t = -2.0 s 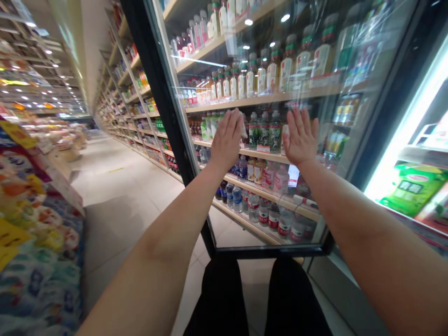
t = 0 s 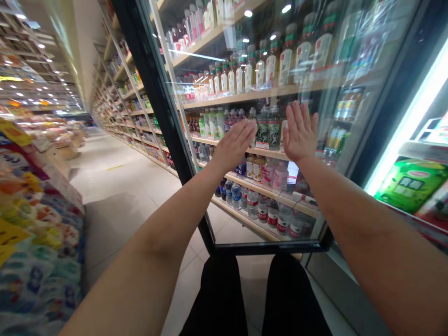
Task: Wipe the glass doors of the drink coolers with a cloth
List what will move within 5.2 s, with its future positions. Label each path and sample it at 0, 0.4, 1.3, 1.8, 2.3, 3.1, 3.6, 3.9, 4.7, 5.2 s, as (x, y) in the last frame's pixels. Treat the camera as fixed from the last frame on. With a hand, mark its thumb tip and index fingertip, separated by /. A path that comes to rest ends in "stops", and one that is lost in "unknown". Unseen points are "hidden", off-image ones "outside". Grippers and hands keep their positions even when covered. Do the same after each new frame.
small white cloth: (251, 130) (252, 133) (219, 128) (219, 154) (219, 147) (263, 151) (266, 139) (264, 164) (243, 163) (227, 155)
left hand: (244, 144)/(258, 130) (247, 147)/(260, 130) (220, 146)/(226, 126) (215, 158)/(218, 141) (217, 156)/(223, 140) (254, 161)/(269, 147) (257, 154)/(269, 142) (254, 166)/(269, 156) (232, 165)/(245, 153) (219, 160)/(229, 144)

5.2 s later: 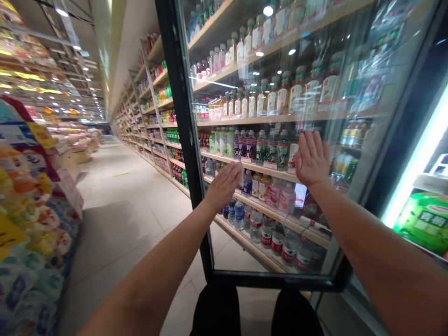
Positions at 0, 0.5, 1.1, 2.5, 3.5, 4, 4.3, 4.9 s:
small white cloth: (239, 173) (221, 162) (240, 165) (286, 155) (276, 152) (275, 143) (266, 149) (285, 147)
left hand: (231, 178)/(243, 163) (217, 169)/(221, 152) (235, 173)/(243, 157) (278, 166)/(283, 150) (239, 169)/(238, 151) stops
right hand: (296, 154)/(299, 134) (296, 154)/(299, 134) (297, 154)/(299, 134) (279, 170)/(274, 153) (277, 170)/(266, 156) (268, 161)/(258, 146) (266, 162)/(256, 151) (278, 161)/(268, 147)

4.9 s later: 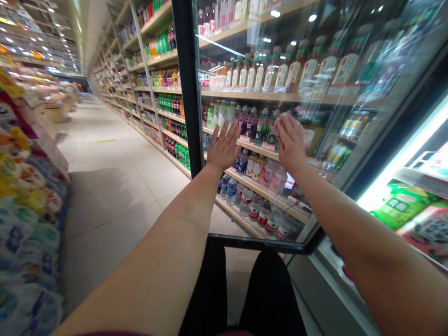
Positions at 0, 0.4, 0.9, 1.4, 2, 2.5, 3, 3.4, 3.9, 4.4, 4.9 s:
small white cloth: (288, 127) (301, 134) (311, 143) (325, 154) (357, 140) (330, 125) (309, 123) (300, 126) (284, 140) (296, 115) (291, 132)
right hand: (279, 141)/(271, 126) (291, 146)/(288, 129) (307, 148)/(310, 129) (319, 154)/(329, 136) (349, 143)/(361, 131) (320, 140)/(328, 121) (297, 136)/(300, 118) (288, 142)/(286, 124) (274, 153)/(267, 136) (282, 129)/(280, 108) (279, 149)/(275, 131)

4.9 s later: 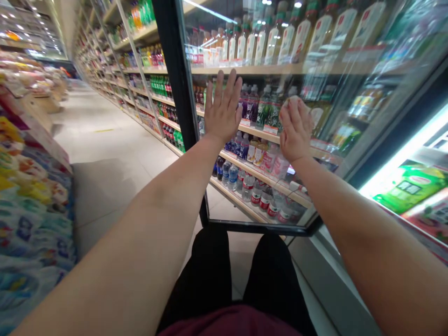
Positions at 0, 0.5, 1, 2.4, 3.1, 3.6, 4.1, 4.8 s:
small white cloth: (297, 110) (331, 78) (291, 111) (302, 93) (275, 117) (306, 75) (275, 120) (293, 105)
right hand: (282, 131)/(278, 110) (313, 101)/(319, 72) (273, 132)/(265, 116) (283, 109)/(275, 90) (268, 136)/(255, 120) (285, 94)/(277, 76) (267, 136)/(254, 124) (281, 123)/(273, 104)

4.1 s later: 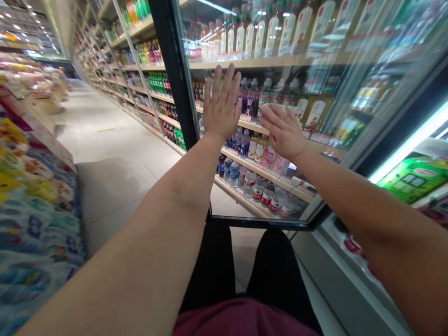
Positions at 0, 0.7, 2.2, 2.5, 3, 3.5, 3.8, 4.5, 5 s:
small white cloth: (276, 114) (294, 97) (350, 44) (329, 88) (348, 67) (332, 94) (364, 76) (331, 90) (318, 93)
right hand: (267, 130)/(254, 119) (281, 117)/(273, 98) (340, 54)/(340, 28) (307, 103)/(304, 80) (332, 84)/(331, 61) (316, 106)/(310, 91) (346, 90)/(350, 66) (319, 101)/(319, 74) (302, 111)/(294, 90)

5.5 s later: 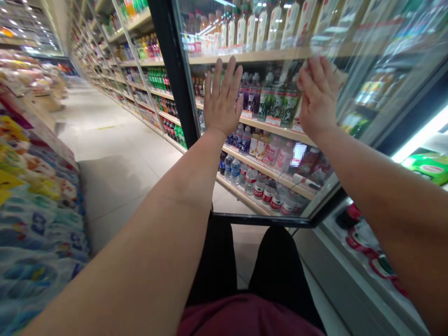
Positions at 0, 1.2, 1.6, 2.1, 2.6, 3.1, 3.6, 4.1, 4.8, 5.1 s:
small white cloth: (325, 76) (311, 78) (285, 110) (312, 77) (291, 93) (290, 99) (314, 73) (318, 68) (333, 51) (297, 103)
right hand: (300, 94)/(291, 72) (292, 95)/(280, 80) (278, 125)/(264, 113) (293, 96)/(282, 80) (278, 109)/(265, 95) (272, 113)/(260, 99) (291, 89)/(281, 69) (294, 84)/(281, 66) (316, 76)/(308, 51) (287, 118)/(277, 104)

